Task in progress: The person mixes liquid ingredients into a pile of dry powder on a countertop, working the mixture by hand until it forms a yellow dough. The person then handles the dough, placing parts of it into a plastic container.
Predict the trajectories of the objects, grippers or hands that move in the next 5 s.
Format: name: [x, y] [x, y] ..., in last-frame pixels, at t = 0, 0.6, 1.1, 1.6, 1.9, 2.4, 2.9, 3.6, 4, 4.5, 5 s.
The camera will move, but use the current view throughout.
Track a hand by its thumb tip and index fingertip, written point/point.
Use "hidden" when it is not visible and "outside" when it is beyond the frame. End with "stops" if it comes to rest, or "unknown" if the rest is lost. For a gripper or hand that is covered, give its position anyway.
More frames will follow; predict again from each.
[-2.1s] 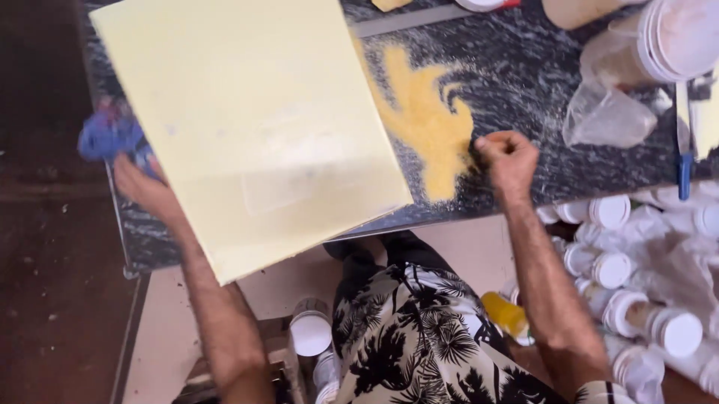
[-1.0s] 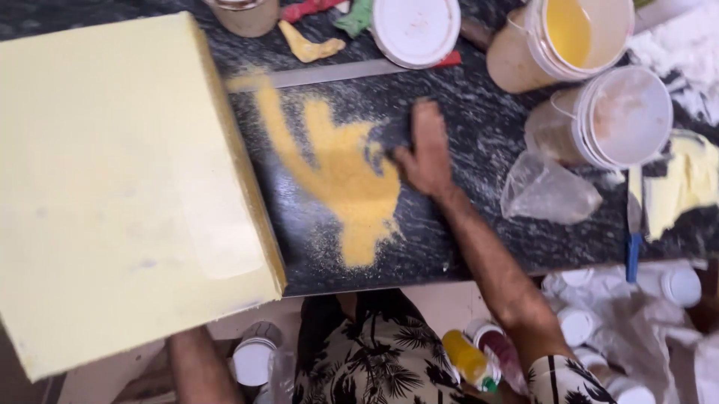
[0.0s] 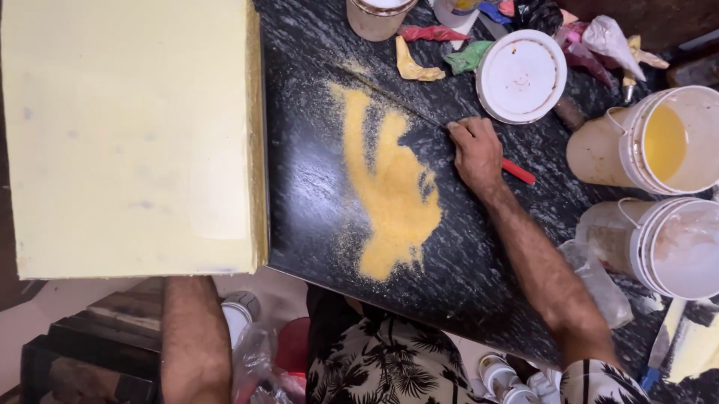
square yellow frosted cake on a board: [135, 129] [130, 134] [135, 139] [160, 134] [141, 114] [163, 90] [202, 166] stops
long red-handled knife: [427, 120] [425, 131] [403, 127] [324, 191] [361, 193] [371, 201] [546, 253] [501, 126] [506, 100] stops
small clear plastic bag: [598, 283] [598, 283] [598, 283] [598, 283] [598, 283] [598, 283] [598, 283] [598, 283] [598, 283] [616, 316] [386, 365]
pile of yellow powder: [391, 196] [389, 198] [386, 202] [409, 197] [403, 197] [415, 198] [442, 195] stops
left hand: [191, 172]/[137, 150] [195, 173]/[145, 148] [196, 180]/[149, 155] [221, 170]/[185, 139] [225, 162]/[195, 129] [226, 169]/[203, 140] [241, 283]/[202, 280] [296, 349]/[272, 358] [369, 339]/[357, 327] outside/[620, 395] [375, 391]/[365, 369]
right hand: [454, 135]/[449, 127] [447, 138]/[439, 134] [434, 207]/[435, 187] [312, 218]/[322, 195] [336, 238]/[355, 218] [356, 249]/[363, 225] [556, 249]/[558, 229] [549, 158]/[538, 138] [632, 249]/[652, 244] [652, 329]/[657, 328] [432, 274]/[481, 234]

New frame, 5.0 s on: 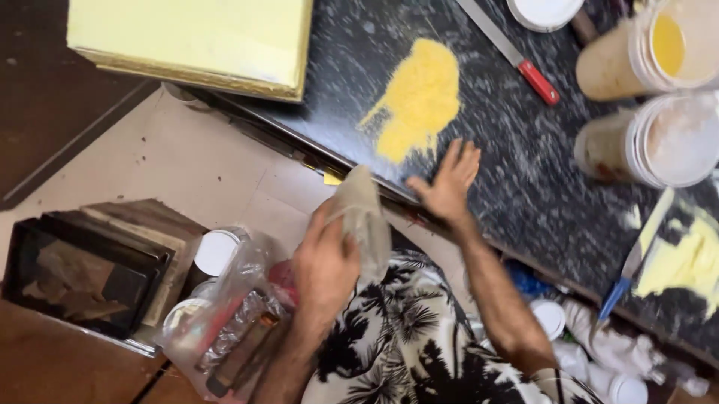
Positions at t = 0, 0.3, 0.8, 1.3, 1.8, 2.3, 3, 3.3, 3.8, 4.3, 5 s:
small clear plastic bag: [362, 222] [303, 250] [327, 181] [308, 190] [338, 183] [319, 187] [310, 183] [323, 179] [334, 175] [303, 193] [320, 188]
pile of yellow powder: [419, 99] [395, 88] [388, 77] [387, 93] [387, 93] [387, 93] [402, 23] [395, 28] [380, 72] [380, 72] [412, 44]
left hand: [351, 236]/[343, 214] [297, 245]/[271, 211] [313, 198]/[296, 162] [314, 208]/[290, 165] [317, 228]/[295, 187] [316, 213]/[290, 173] [317, 197]/[282, 153] [320, 193]/[289, 148] [315, 203]/[290, 159] [333, 205]/[299, 171] [332, 194]/[291, 155]
right hand: [408, 178]/[456, 136] [356, 109]/[387, 69] [401, 69]/[401, 61] [306, 192]/[299, 188] [315, 200]/[316, 191] [321, 186]/[311, 169] [394, 54]/outside [399, 57]/[397, 39] [337, 146]/[333, 141] [303, 184]/[305, 187] [411, 74]/[454, 32]

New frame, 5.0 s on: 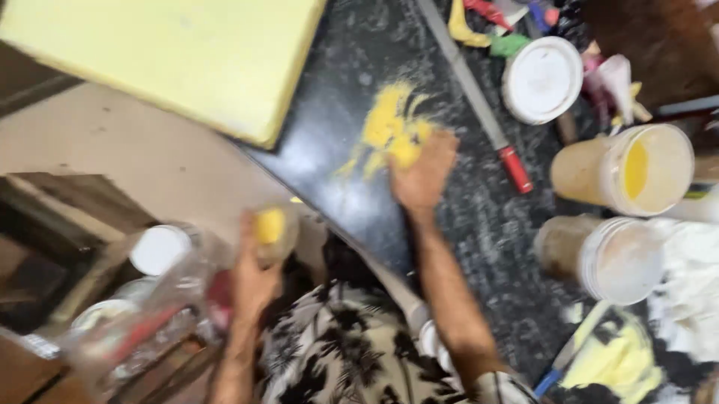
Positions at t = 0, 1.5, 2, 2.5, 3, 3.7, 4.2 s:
small clear plastic bag: [274, 231] [268, 224] [258, 229] [272, 220] [285, 216] [295, 230] [299, 237]
pile of yellow powder: [393, 129] [349, 127] [378, 138] [378, 138] [360, 130] [336, 189] [336, 189]
left hand: [280, 254]/[246, 209] [267, 249]/[240, 201] [271, 245]/[246, 200] [282, 245]/[247, 200] [288, 243]/[253, 197] [303, 247]/[274, 207] [319, 253]/[285, 215]
right hand: [386, 155]/[433, 129] [357, 126]/[358, 121] [260, 205]/[251, 204] [310, 213]/[303, 196] [382, 105]/[388, 94] [370, 150]/[358, 145] [372, 143]/[369, 130]

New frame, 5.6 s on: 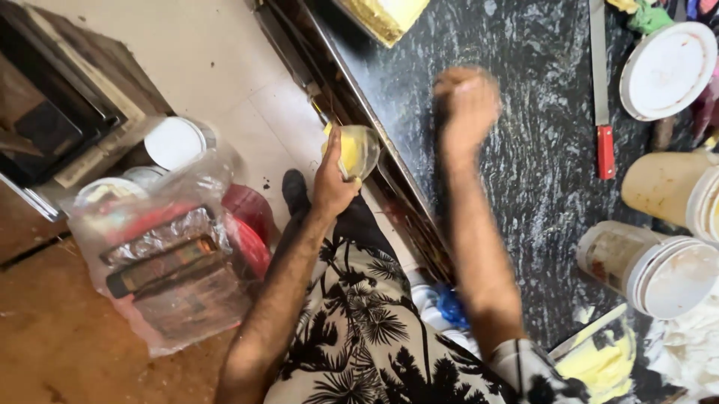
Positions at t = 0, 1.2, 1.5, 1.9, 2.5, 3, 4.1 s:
small clear plastic bag: [355, 153] [436, 192] [440, 214] [428, 200] [432, 210] [407, 185] [447, 221]
left hand: [356, 176]/[336, 126] [412, 207]/[418, 150] [421, 230]/[430, 177] [403, 216]/[419, 167] [405, 228]/[421, 178] [388, 203]/[395, 150] [399, 194]/[397, 190]
right hand: [474, 83]/[456, 81] [611, 218]/[598, 210] [567, 218]/[562, 215] [505, 195]/[544, 197] [567, 223]/[568, 216] [500, 172]/[525, 168] [445, 204]/[444, 198]

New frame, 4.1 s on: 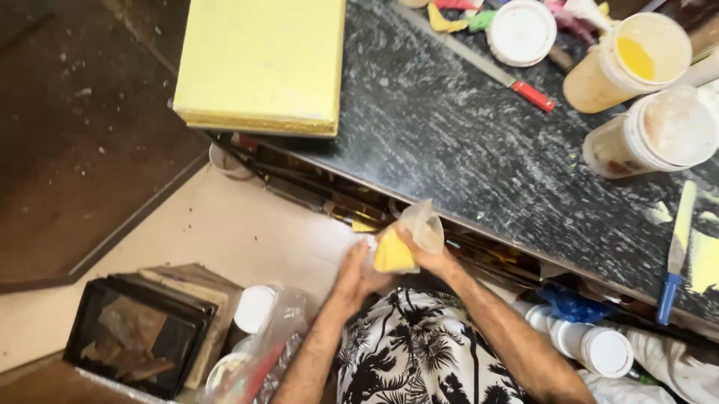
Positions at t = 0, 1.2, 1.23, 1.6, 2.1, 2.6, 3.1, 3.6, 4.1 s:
small clear plastic bag: [407, 239] [714, 159] [691, 154] [540, 162] [494, 177] [485, 175] hidden hidden hidden
stained white plastic tub: [654, 132] [654, 132] [676, 147] [574, 159] [500, 168] [489, 169] [464, 210] [486, 305] [498, 342]
round white plastic lid: [522, 31] [522, 31] [522, 31] [522, 31] [523, 41] [511, 121] [453, 209] [465, 303] [482, 344]
left hand: [361, 243]/[366, 244] [616, 154]/[588, 124] [612, 154]/[588, 126] [511, 177]/[504, 150] [475, 181]/[461, 164] [426, 151]/[425, 146] [450, 188]/[441, 166] [469, 271]/[449, 268] [494, 327]/[478, 313]
right hand: [401, 230]/[402, 227] [713, 162]/[718, 150] [684, 161]/[689, 151] [527, 183]/[527, 177] [514, 78]/[519, 56] [534, 167]/[528, 151] [481, 215]/[485, 218] [503, 303]/[490, 313] [506, 346]/[495, 341]

